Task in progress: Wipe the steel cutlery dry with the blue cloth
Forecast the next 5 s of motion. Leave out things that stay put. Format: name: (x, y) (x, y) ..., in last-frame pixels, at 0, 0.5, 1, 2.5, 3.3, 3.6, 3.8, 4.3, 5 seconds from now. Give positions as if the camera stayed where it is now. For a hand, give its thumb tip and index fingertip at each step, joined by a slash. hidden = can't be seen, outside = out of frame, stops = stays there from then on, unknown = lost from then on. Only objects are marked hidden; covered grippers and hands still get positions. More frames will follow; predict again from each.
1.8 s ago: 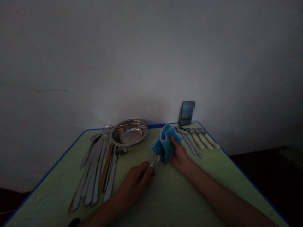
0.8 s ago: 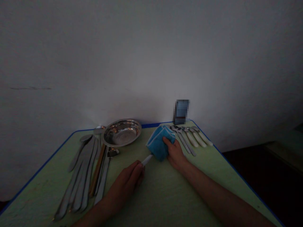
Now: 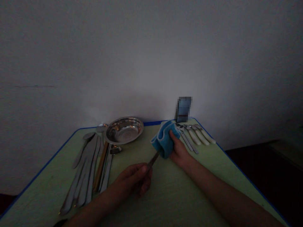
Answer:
steel spoon: (156, 156) (156, 154) (155, 158) (158, 157) (158, 158) (159, 158) (160, 152) (154, 160) (158, 159)
left hand: (148, 167)/(150, 179) (152, 170)/(147, 182) (152, 169)/(148, 181) (154, 174)/(151, 165) (152, 166)/(151, 167) (152, 170)/(148, 172) (153, 169)/(147, 170) (152, 170)/(145, 170) (156, 174)/(151, 186)

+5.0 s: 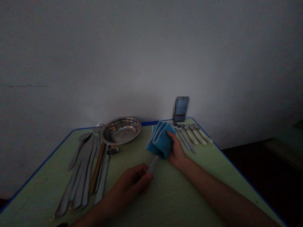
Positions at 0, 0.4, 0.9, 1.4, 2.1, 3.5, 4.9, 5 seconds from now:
steel spoon: (156, 160) (157, 157) (157, 157) (157, 158) (156, 158) (153, 154) (151, 152) (150, 152)
left hand: (153, 174)/(148, 186) (153, 175)/(148, 186) (152, 176)/(148, 188) (148, 179)/(146, 188) (145, 179)/(145, 187) (149, 165)/(149, 174) (145, 164)/(148, 165) (145, 164)/(148, 166)

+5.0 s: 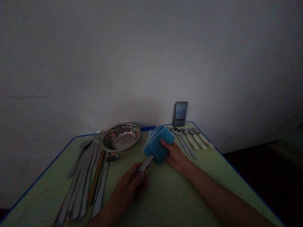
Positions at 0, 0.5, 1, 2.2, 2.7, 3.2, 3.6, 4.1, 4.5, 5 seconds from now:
blue cloth: (158, 144) (159, 144) (159, 146) (158, 149) (156, 149) (155, 149) (157, 149) (158, 152) (158, 152) (160, 148)
steel spoon: (150, 159) (155, 162) (155, 164) (153, 168) (153, 168) (153, 169) (153, 169) (151, 176) (151, 176) (155, 168)
left hand: (145, 171)/(148, 173) (152, 177)/(150, 186) (152, 179)/(152, 185) (152, 179)/(153, 183) (152, 180)/(152, 184) (153, 181)/(152, 185) (152, 181)/(153, 185) (152, 183)/(152, 188) (152, 183)/(152, 187) (150, 182)/(154, 181)

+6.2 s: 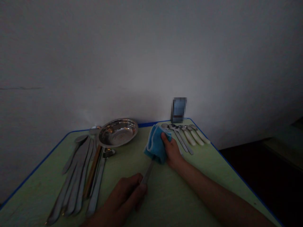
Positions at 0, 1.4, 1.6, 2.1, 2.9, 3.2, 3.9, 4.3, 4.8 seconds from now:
blue cloth: (156, 144) (153, 147) (153, 147) (156, 144) (156, 145) (154, 147) (156, 144) (156, 145) (154, 153)
steel spoon: (151, 165) (146, 166) (144, 166) (146, 160) (150, 163) (146, 166) (150, 164) (151, 165) (160, 127)
left hand: (146, 184)/(141, 202) (144, 171)/(141, 177) (142, 171)/(137, 179) (138, 172)/(135, 181) (145, 175)/(141, 175) (143, 172)/(139, 181) (143, 181)/(137, 190) (147, 178)/(137, 178) (146, 175)/(136, 172)
right hand: (163, 134)/(158, 135) (159, 136)/(155, 138) (159, 135)/(156, 138) (160, 134)/(158, 135) (160, 135)/(156, 135) (159, 136)/(156, 136) (161, 133)/(158, 134) (160, 135)/(157, 135) (157, 137)/(155, 140)

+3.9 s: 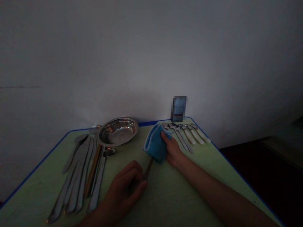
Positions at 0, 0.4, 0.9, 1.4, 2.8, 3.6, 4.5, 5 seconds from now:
blue cloth: (156, 143) (156, 144) (154, 151) (164, 156) (175, 152) (165, 155) (159, 152) (156, 114)
steel spoon: (151, 163) (151, 164) (160, 126) (141, 134) (147, 142) (137, 140) (141, 140) (151, 138)
left hand: (144, 179)/(138, 189) (148, 176)/(137, 177) (147, 174)/(136, 171) (124, 150)/(133, 112) (145, 151)/(148, 129) (132, 155)/(136, 129) (144, 157)/(150, 129) (143, 148)/(144, 148)
right hand: (162, 132)/(158, 132) (160, 133)/(158, 134) (158, 135)/(155, 139) (153, 150)/(151, 146) (163, 144)/(161, 140) (153, 146)/(154, 143) (147, 144)/(144, 141) (167, 98)/(160, 98)

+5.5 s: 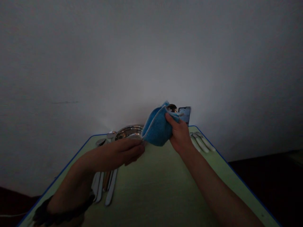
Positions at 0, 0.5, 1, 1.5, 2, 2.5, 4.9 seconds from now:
blue cloth: (159, 127) (167, 134) (174, 158) (168, 160) (164, 164) (167, 163) (157, 133)
steel spoon: (143, 139) (149, 129) (150, 141) (148, 146) (146, 154) (147, 151) (141, 132)
left hand: (144, 149)/(140, 159) (134, 132)/(132, 144) (134, 135)/(132, 146) (140, 143)/(136, 152) (140, 155)/(134, 166) (131, 150)/(128, 158) unknown
right hand: (166, 113)/(164, 113) (165, 123)/(164, 120) (162, 145)/(165, 144) (155, 153)/(157, 150) (153, 161)/(154, 156) (157, 159)/(156, 154) (162, 120)/(164, 130)

